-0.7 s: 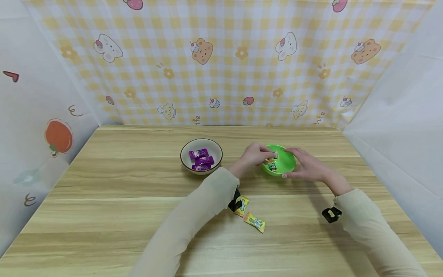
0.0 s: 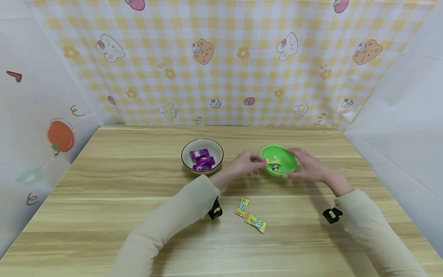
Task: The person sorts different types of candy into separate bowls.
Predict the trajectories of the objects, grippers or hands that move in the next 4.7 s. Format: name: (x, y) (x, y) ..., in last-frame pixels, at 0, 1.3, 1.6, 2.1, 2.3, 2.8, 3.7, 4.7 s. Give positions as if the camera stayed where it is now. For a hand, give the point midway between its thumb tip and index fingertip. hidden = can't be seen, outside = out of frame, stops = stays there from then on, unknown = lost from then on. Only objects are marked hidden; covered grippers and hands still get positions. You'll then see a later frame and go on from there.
yellow wrapped candy: (242, 207) (246, 203) (248, 202) (252, 202) (252, 202) (261, 177) (270, 157) (272, 160)
left hand: (266, 166) (239, 209) (240, 206) (245, 204) (247, 201) (255, 175) (266, 155) (261, 183)

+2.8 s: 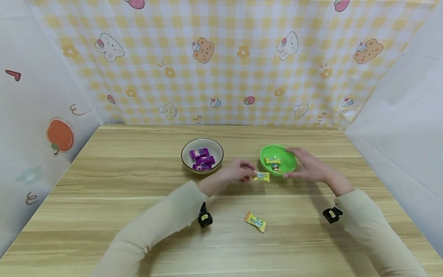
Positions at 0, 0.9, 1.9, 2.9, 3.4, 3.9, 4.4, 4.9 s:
yellow wrapped candy: (261, 176) (270, 156) (272, 160) (272, 160) (272, 160) (272, 160) (272, 160) hidden
yellow wrapped candy: (255, 222) (255, 222) (255, 222) (257, 225) (257, 220) (259, 217) (262, 176) (267, 156)
left hand: (255, 175) (266, 154) (261, 183) (255, 221) (256, 223) (257, 219) (260, 177) (266, 156)

